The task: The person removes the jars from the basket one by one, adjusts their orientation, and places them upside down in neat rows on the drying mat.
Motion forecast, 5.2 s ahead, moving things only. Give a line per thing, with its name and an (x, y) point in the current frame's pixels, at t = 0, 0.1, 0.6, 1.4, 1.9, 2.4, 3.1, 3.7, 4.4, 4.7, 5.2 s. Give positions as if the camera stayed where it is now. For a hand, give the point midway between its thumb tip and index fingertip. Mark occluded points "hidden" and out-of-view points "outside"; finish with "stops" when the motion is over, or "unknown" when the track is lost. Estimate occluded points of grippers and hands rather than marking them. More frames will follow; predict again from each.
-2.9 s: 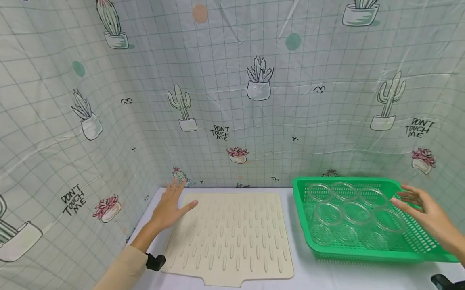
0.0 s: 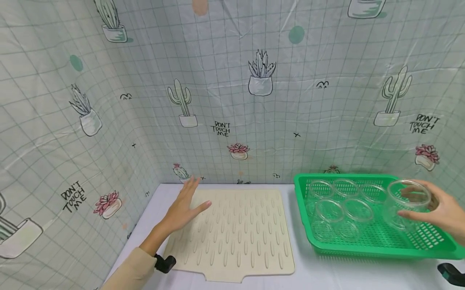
clear plastic jar: (404, 205) (403, 203) (382, 189) (335, 182) (310, 186) (285, 193) (273, 199) (271, 200) (277, 200) (275, 199) (274, 195)
left hand: (207, 188) (208, 188) (217, 185) (241, 182) (258, 185) (266, 185) (271, 193) (270, 197) (262, 194) (260, 191) (259, 189)
right hand: (399, 195) (397, 192) (377, 183) (330, 179) (304, 185) (284, 191) (272, 197) (268, 202) (292, 182) (294, 183) (291, 187)

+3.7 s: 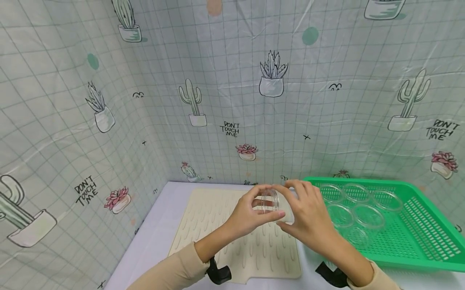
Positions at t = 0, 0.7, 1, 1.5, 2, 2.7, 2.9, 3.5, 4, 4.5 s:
clear plastic jar: (280, 202) (286, 203) (285, 201) (283, 197) (283, 196) (281, 196) (279, 195) (267, 194) (253, 194) (243, 194)
left hand: (279, 199) (271, 195) (268, 192) (267, 190) (267, 191) (252, 190) (242, 193) (218, 207) (207, 220) (203, 233)
right hand: (277, 204) (302, 185) (304, 186) (300, 190) (296, 191) (293, 188) (289, 187) (279, 185) (266, 185) (256, 183)

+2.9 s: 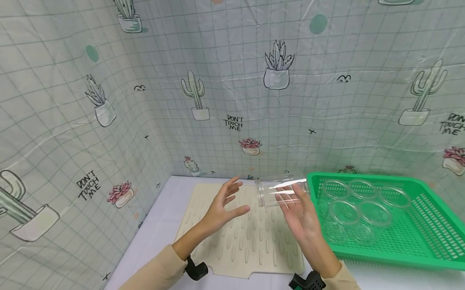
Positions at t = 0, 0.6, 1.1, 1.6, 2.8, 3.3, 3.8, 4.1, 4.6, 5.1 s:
clear plastic jar: (283, 192) (270, 191) (257, 190) (247, 190) (226, 185) (217, 184) (213, 184) stops
left hand: (245, 190) (221, 203) (210, 215) (206, 228) unknown
right hand: (293, 183) (283, 181) (270, 181) (259, 179) (228, 173) (217, 175) (213, 178) (212, 178) (213, 173) (219, 169)

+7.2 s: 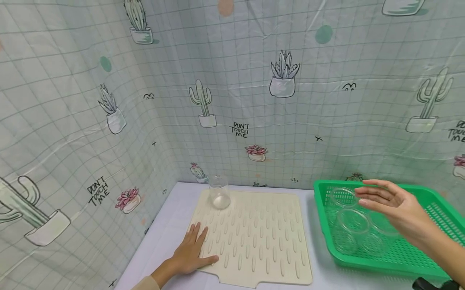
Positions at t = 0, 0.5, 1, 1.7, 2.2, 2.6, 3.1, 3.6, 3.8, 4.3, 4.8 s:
clear plastic jar: (379, 234) (379, 234) (379, 234) (379, 234) (379, 234) (379, 233) (380, 233) (384, 233) (389, 234) (408, 227) (414, 222)
right hand: (362, 192) (388, 207) (394, 214) (389, 217) (384, 223) (375, 224) (375, 223) (380, 222) (386, 220) (406, 212) (409, 207)

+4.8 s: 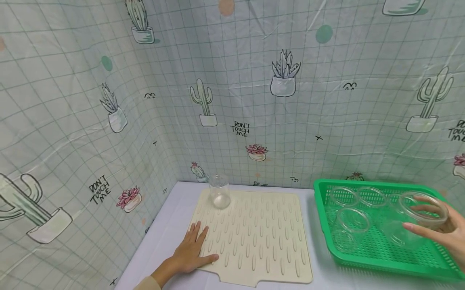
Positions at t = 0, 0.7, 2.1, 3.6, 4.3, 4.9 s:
clear plastic jar: (413, 221) (384, 208) (311, 181) (286, 180) (290, 169) (292, 169)
left hand: (214, 239) (217, 234) (267, 182) (287, 174) (277, 171) (276, 168)
right hand: (409, 207) (379, 198) (304, 175) (285, 182) (308, 167) (305, 173)

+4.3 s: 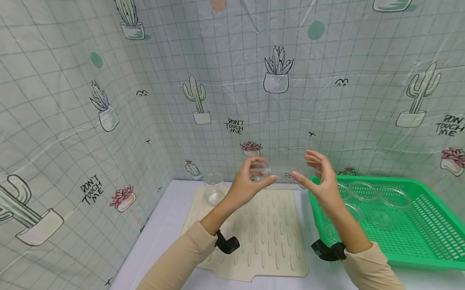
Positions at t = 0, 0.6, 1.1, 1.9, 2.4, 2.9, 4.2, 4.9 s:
clear plastic jar: (283, 166) (285, 165) (286, 171) (284, 174) (280, 175) (272, 179) (248, 187) (242, 189)
left hand: (270, 167) (270, 165) (271, 167) (263, 169) (247, 178) (229, 191) (218, 233) (217, 235)
right hand: (301, 163) (298, 170) (299, 171) (298, 170) (290, 169) (283, 169) (248, 175) (242, 180)

